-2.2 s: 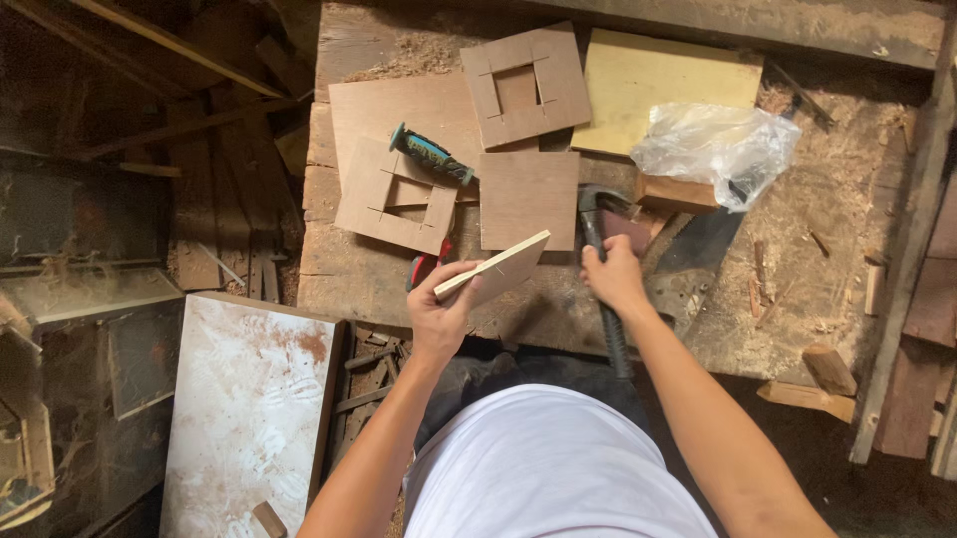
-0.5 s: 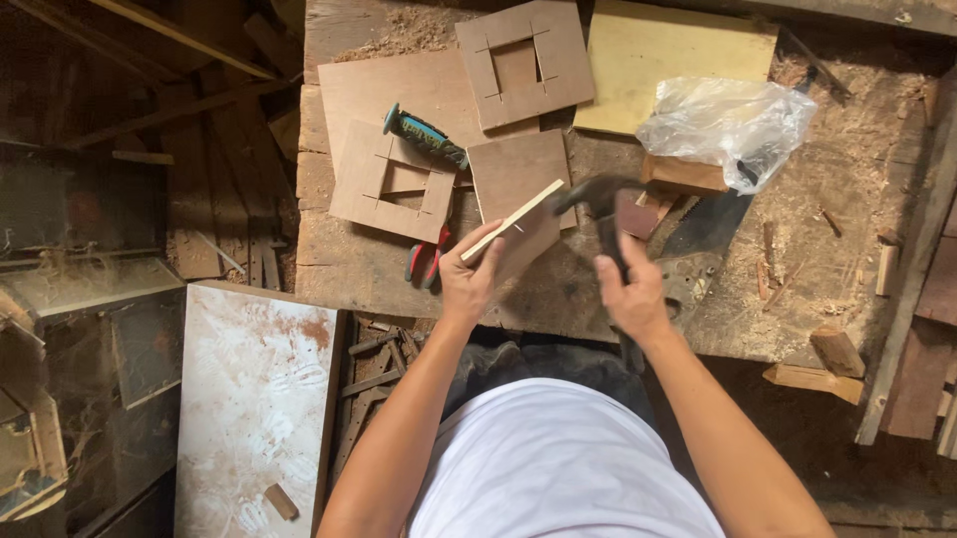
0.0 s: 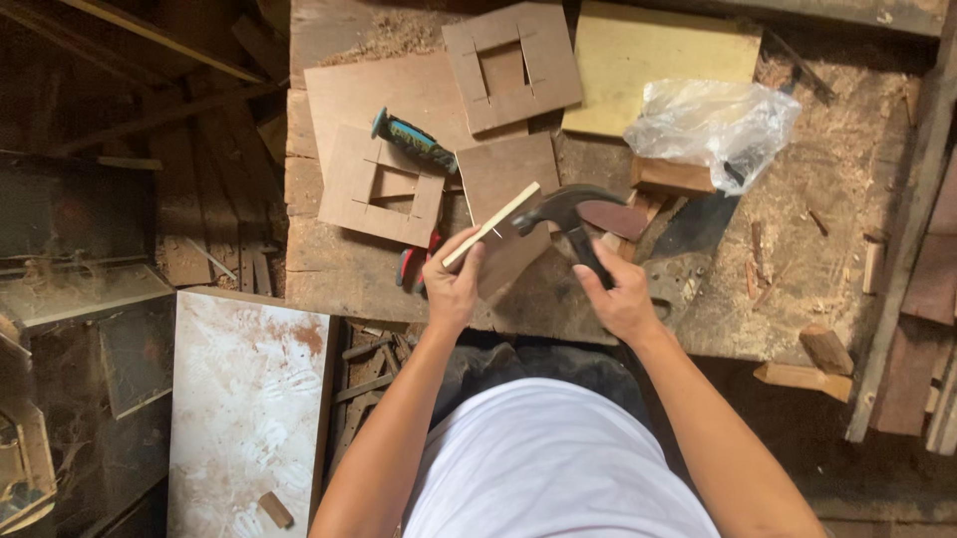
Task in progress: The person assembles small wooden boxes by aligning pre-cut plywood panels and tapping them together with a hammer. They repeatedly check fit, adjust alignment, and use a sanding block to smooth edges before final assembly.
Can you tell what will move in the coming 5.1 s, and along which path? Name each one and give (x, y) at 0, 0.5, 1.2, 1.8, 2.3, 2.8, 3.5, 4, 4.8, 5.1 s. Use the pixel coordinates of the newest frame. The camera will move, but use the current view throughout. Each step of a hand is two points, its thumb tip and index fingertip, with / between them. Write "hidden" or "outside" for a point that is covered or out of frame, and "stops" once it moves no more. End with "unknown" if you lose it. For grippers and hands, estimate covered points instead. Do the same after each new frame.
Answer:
plain rectangular plywood panel with a nail: (501, 244) (495, 239) (497, 253) (475, 266) (352, 284) (312, 281) (356, 249) (493, 259) (553, 271) (537, 283)
black claw hammer: (589, 259) (612, 235) (601, 246) (594, 238) (582, 220) stops
square plywood panel with a square cutout: (383, 185) (383, 185) (383, 185) (383, 185) (383, 185) (394, 215) (459, 246) (538, 276) (590, 277) (585, 288)
left hand: (481, 243)/(480, 226) (474, 245)/(473, 228) (482, 262)/(483, 243) (465, 283)/(461, 264) (313, 307)/(313, 295) (281, 309)/(281, 296) (328, 287)/(323, 268) (488, 296)/(478, 275) (539, 308)/(539, 292) (538, 281)/(534, 268)
right hand: (580, 268)/(590, 238) (598, 249)/(603, 215) (591, 248)/(590, 223) (585, 228)/(586, 213) (420, 271)/(409, 237) (424, 236)/(393, 225) (468, 218)/(453, 194) (552, 261)/(557, 223) (572, 263)/(593, 243) (566, 274)/(583, 252)

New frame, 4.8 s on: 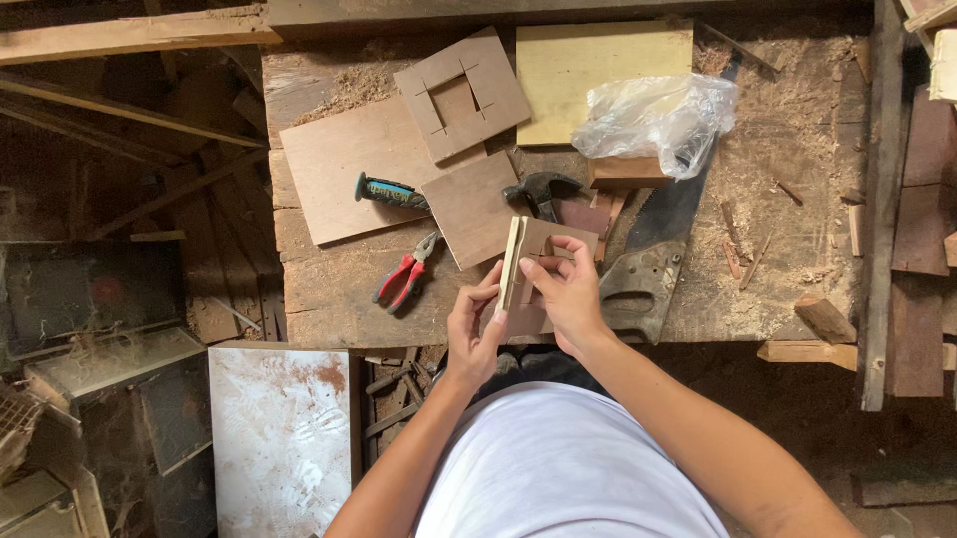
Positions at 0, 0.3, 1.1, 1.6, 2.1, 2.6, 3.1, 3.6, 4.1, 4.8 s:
plain rectangular plywood panel with a nail: (508, 272) (503, 287) (477, 303) (452, 292) (456, 292) (452, 290) (442, 289) (441, 288) (456, 291) (495, 294)
square plywood panel with a square cutout: (550, 273) (548, 285) (511, 291) (545, 272) (543, 269) (531, 273) (525, 281) (521, 284) (533, 282) (571, 290)
left hand: (500, 309)/(498, 294) (502, 285)/(499, 273) (463, 284)/(473, 249) (445, 269)/(405, 237) (448, 267)/(411, 233) (448, 263)/(409, 229) (446, 265)/(383, 231) (449, 268)/(368, 231) (461, 268)/(401, 258) (484, 267)/(445, 249)
right hand: (526, 262)/(548, 240) (524, 273)/(542, 250) (501, 281)/(508, 259) (499, 281)/(513, 264) (497, 278)/(512, 262) (502, 276)/(508, 265) (509, 274)/(509, 274) (514, 272)/(511, 274) (523, 289)/(527, 272) (570, 295)/(567, 285)

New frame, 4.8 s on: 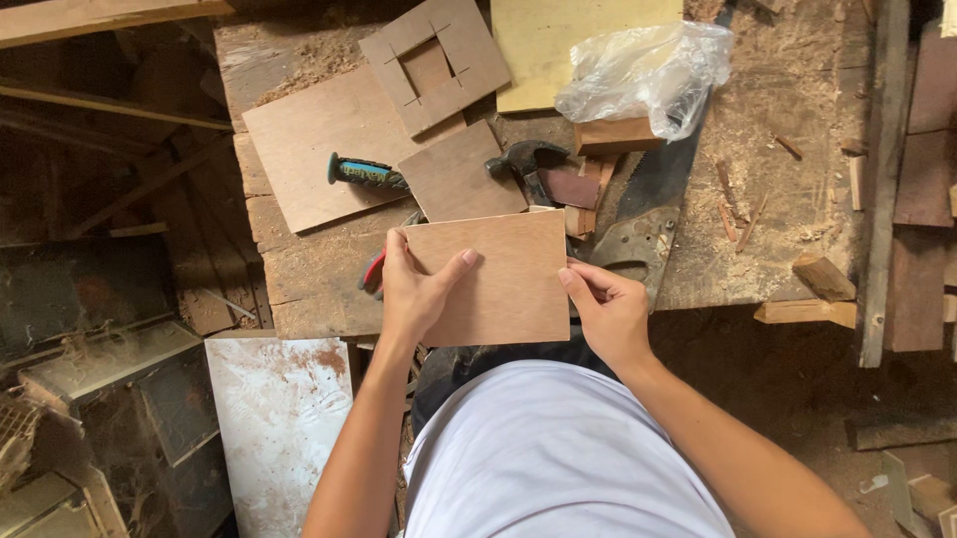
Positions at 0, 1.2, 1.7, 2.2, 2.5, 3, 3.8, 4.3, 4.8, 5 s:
plain rectangular plywood panel with a nail: (486, 279) (495, 277) (475, 280) (446, 284) (455, 287) (450, 288) (444, 301) stops
square plywood panel with a square cutout: (565, 271) (573, 271) (552, 274) (536, 269) (531, 269) (528, 270) (518, 277) (518, 267) stops
left hand: (472, 253)/(431, 236) (480, 254)/(441, 244) (457, 260)/(422, 247) (421, 268)/(395, 251) (432, 265)/(405, 252) (429, 267)/(404, 252) (418, 266)/(400, 252) (403, 268)/(398, 246) stops
right hand: (565, 276)/(562, 265) (579, 281)/(574, 267) (554, 284)/(557, 253) (536, 264)/(533, 247) (532, 270)/(524, 251) (525, 276)/(521, 256) (499, 303)/(487, 280) (498, 295)/(488, 274) stops

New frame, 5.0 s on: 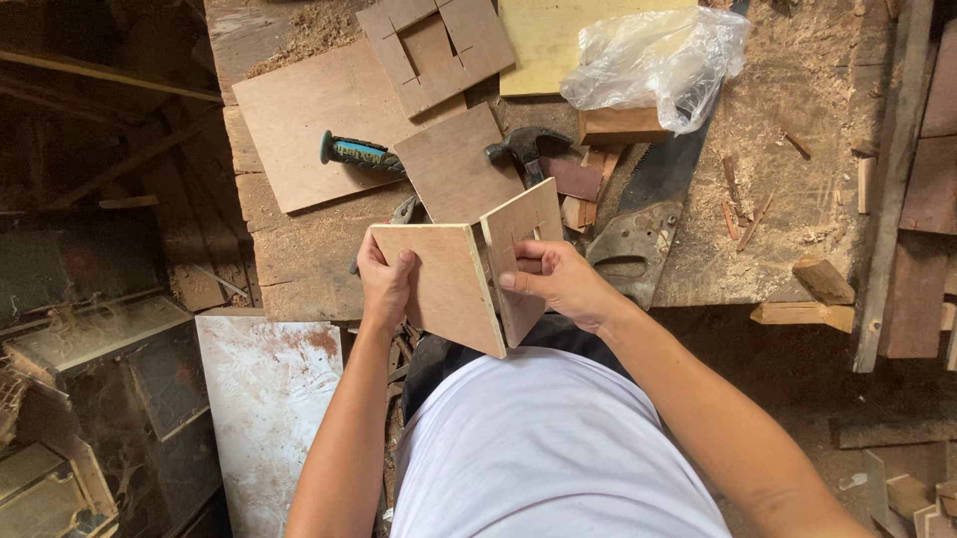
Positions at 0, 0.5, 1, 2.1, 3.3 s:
plain rectangular plywood panel with a nail: (441, 285) (441, 284) (455, 271) stops
square plywood panel with a square cutout: (523, 259) (525, 258) (542, 253) stops
left hand: (409, 249)/(400, 232) (415, 242)/(399, 229) (434, 237)/(404, 224) stops
right hand: (504, 278)/(492, 260) (508, 272)/(497, 260) (542, 248)/(520, 244) (530, 253)/(515, 246) (530, 245)/(513, 244)

